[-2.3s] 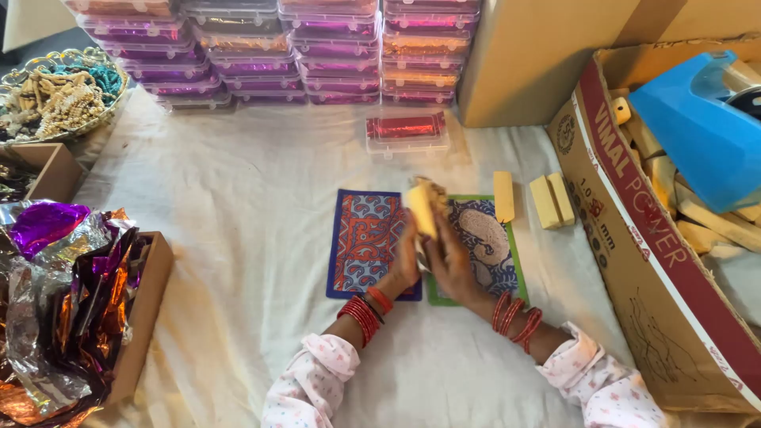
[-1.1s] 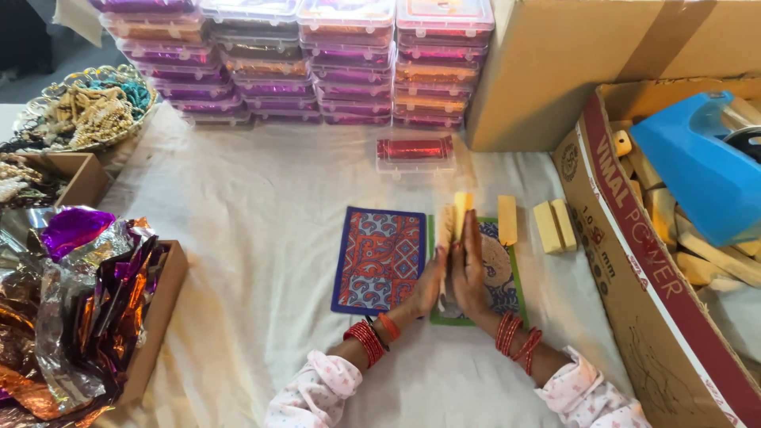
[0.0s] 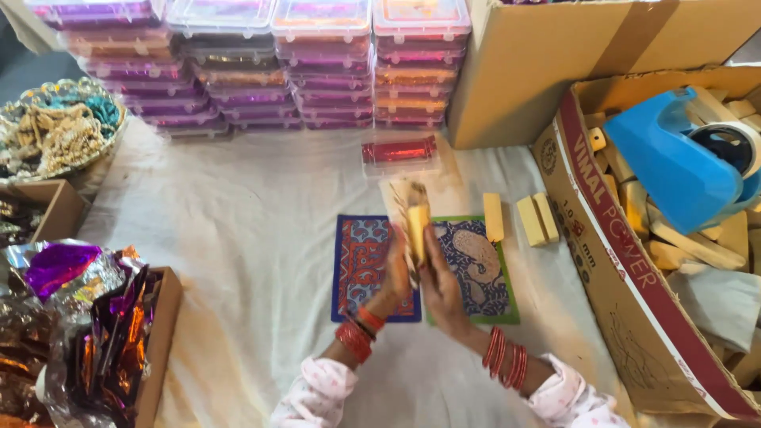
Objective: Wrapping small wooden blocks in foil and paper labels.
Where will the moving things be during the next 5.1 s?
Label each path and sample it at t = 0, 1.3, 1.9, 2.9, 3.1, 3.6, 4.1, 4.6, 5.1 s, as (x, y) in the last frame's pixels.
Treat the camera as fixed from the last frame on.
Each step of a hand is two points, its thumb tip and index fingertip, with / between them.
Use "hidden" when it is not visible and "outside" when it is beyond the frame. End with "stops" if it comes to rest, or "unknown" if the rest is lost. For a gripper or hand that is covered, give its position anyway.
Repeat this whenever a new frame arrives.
yellow wooden block: (417, 232) (438, 224) (419, 249) (420, 254) (433, 216) (423, 225) (408, 243) (406, 267) (419, 252)
white leaf-print cloth: (402, 214) (423, 224) (404, 214) (406, 219) (419, 231) (411, 224) (403, 220) (397, 225) (406, 230)
left hand: (393, 227)/(418, 219) (414, 237)/(437, 224) (391, 225)/(421, 218) (392, 226)/(423, 221) (406, 237)/(432, 230) (400, 232)/(430, 229) (383, 231)/(414, 231) (378, 239)/(411, 238) (389, 238)/(421, 236)
right hand: (423, 265)/(431, 228) (442, 257)/(448, 219) (423, 274)/(430, 237) (427, 280)/(433, 244) (433, 246)/(436, 213) (431, 257)/(431, 223) (418, 274)/(415, 242) (411, 292)/(411, 259) (425, 279)/(429, 245)

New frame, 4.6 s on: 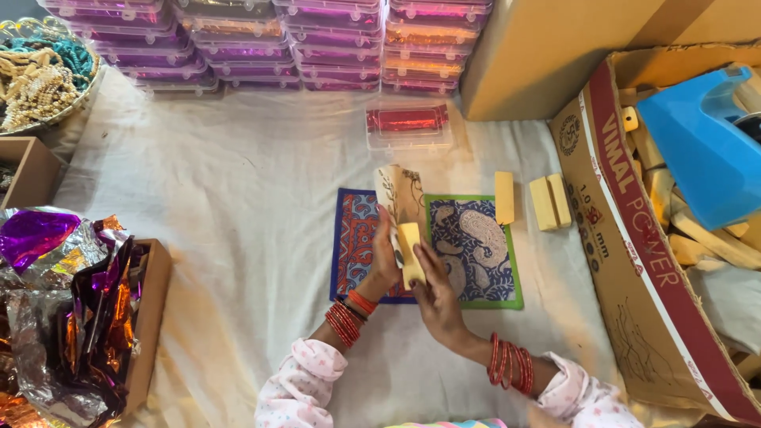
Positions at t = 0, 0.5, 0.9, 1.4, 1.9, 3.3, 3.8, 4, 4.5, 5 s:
yellow wooden block: (410, 253) (424, 238) (457, 195) (451, 194) (433, 220) (452, 205) (449, 199) (434, 228) (446, 200) (446, 190)
white leaf-print cloth: (400, 204) (410, 211) (440, 239) (430, 235) (416, 216) (435, 246) (430, 243) (418, 223) (427, 236) (427, 235)
left hand: (379, 219)/(414, 219) (392, 219)/(424, 217) (425, 236)/(449, 226) (420, 233)/(447, 228) (404, 226)/(438, 225) (421, 237)/(447, 230) (419, 237)/(445, 229) (405, 227)/(435, 221) (415, 231)/(446, 225) (414, 229)/(446, 223)
right hand: (414, 281)/(416, 246) (429, 266)/(436, 230) (457, 222)/(466, 188) (448, 226)/(458, 189) (434, 249)/(445, 213) (446, 235)/(457, 199) (443, 229)/(455, 193) (432, 260)/(439, 224) (441, 232)/(452, 198) (439, 219)/(453, 183)

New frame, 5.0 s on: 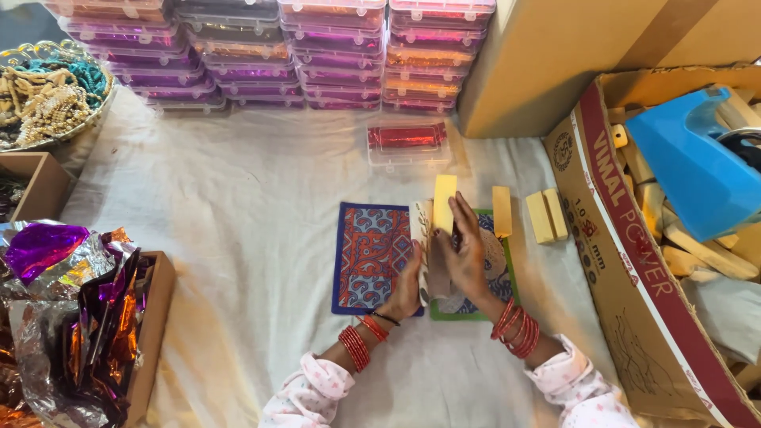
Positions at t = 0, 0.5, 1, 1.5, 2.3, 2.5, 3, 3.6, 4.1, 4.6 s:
yellow wooden block: (444, 203) (433, 225) (416, 256) (429, 235) (446, 205) (450, 198) (433, 218) (434, 220) (414, 243) (429, 232)
white leaf-print cloth: (426, 247) (418, 243) (408, 221) (416, 233) (405, 223) (437, 258) (422, 248) (422, 243) (406, 220) (419, 239)
left hand: (413, 241)/(443, 236) (404, 239)/(434, 233) (395, 234)/(435, 233) (406, 242)/(435, 233) (391, 234)/(423, 226) (419, 248)/(443, 242) (408, 243)/(435, 232) (405, 242)/(434, 232) (388, 230)/(421, 221) (406, 242)/(437, 242)
right hand: (437, 232)/(450, 197) (428, 257)/(436, 221) (419, 268)/(422, 235) (426, 254)/(442, 219) (414, 274)/(418, 238) (449, 214)/(464, 184) (432, 235)/(445, 200) (436, 241)/(446, 207) (417, 274)/(419, 238) (432, 245)/(452, 205)

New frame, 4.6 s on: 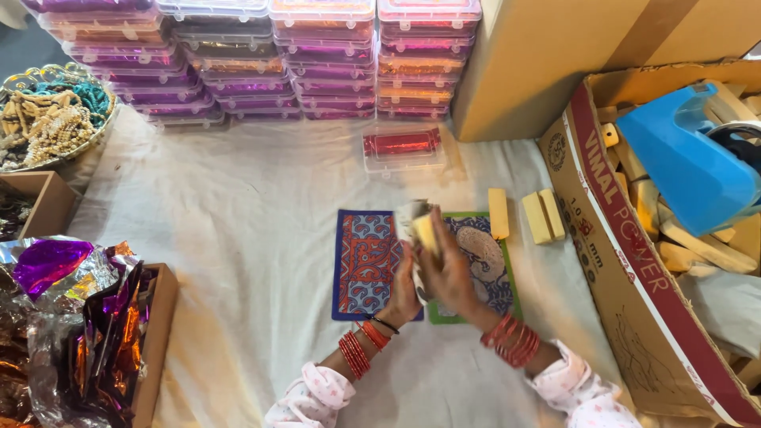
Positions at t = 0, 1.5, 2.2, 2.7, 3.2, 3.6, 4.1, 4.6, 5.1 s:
yellow wooden block: (426, 234) (474, 219) stops
white leaf-print cloth: (415, 241) (458, 261) (532, 304) (524, 290) stops
smooth white stone: hidden hidden hidden hidden outside outside (28, 367) (72, 323) (40, 319)
left hand: (402, 245)/(433, 244) (430, 262)/(441, 281) outside/(471, 424) unknown
right hand: (428, 247)/(446, 206) (477, 251)/(481, 208) (540, 259)/(549, 226) (377, 271)/(360, 246) (50, 338)/outside (113, 359)/(98, 364) (139, 334)/(123, 335) (62, 341)/outside (109, 328)/(90, 329)

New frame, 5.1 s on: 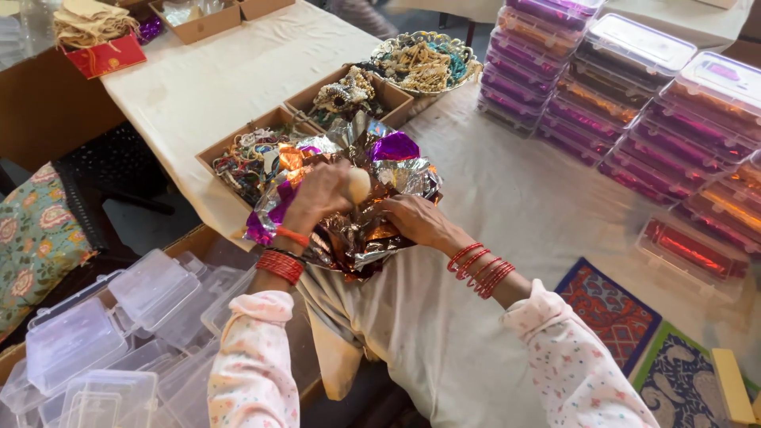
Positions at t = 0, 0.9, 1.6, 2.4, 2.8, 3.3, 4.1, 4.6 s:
yellow wooden block: (734, 386) (734, 386) (734, 386) (734, 386) (734, 386) (742, 370) (660, 339) (658, 342)
yellow wooden block: (760, 390) (760, 390) (760, 390) (760, 390) (760, 390) (760, 390) (760, 390) (756, 371)
silver and orange foil sheet: (378, 235) (346, 226) (513, 246) (600, 362) (648, 376) (656, 392) (651, 389) (636, 385)
smooth white stone: (354, 184) (327, 158) (356, 209) stops
left hand: (353, 199)/(345, 175) (340, 181)/(313, 140) (363, 211)/(352, 195) (557, 317)/(581, 293) (633, 320)/(650, 293) (654, 376)/(676, 353) (625, 315)/(629, 305) (630, 301)/(633, 288)
right hand: (387, 218)/(378, 210) (375, 211)/(367, 194) (581, 257)/(575, 253) (666, 320)/(662, 287) outside/(596, 394) (727, 398)/(735, 377) (686, 364)/(687, 342) (758, 366)/outside

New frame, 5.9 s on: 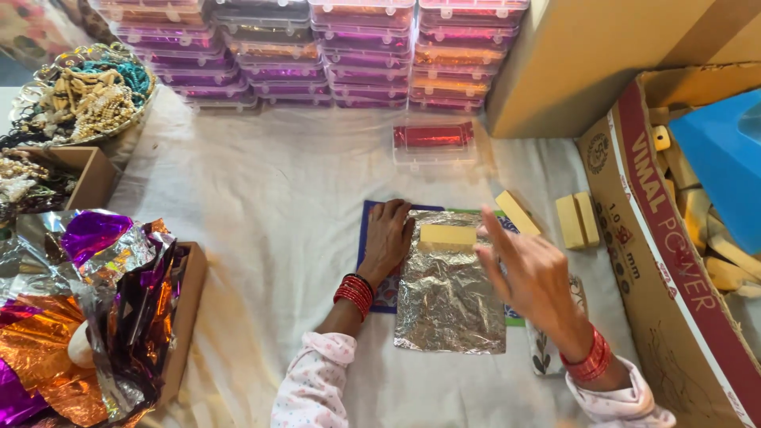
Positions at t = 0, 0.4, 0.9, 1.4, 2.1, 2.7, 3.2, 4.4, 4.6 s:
yellow wooden block: (517, 213) (511, 210) (513, 210) (491, 239) (512, 214) (443, 227) (434, 231) (443, 236) (450, 236)
left hand: (411, 219)/(408, 203) (411, 221)/(409, 212) (412, 218)/(411, 214) (416, 223)/(417, 213) (420, 221)/(416, 215) (415, 218)/(417, 207) (415, 217)/(416, 202) (423, 220)/(425, 210) (422, 220)/(425, 214)
right hand: (485, 252)/(491, 218) (518, 235)/(521, 202) (526, 233)/(526, 203) (509, 238)/(504, 215) (498, 234)/(500, 209) (464, 238)/(460, 212) (449, 244)/(439, 216) (457, 259)/(457, 222) (478, 264)/(477, 223)

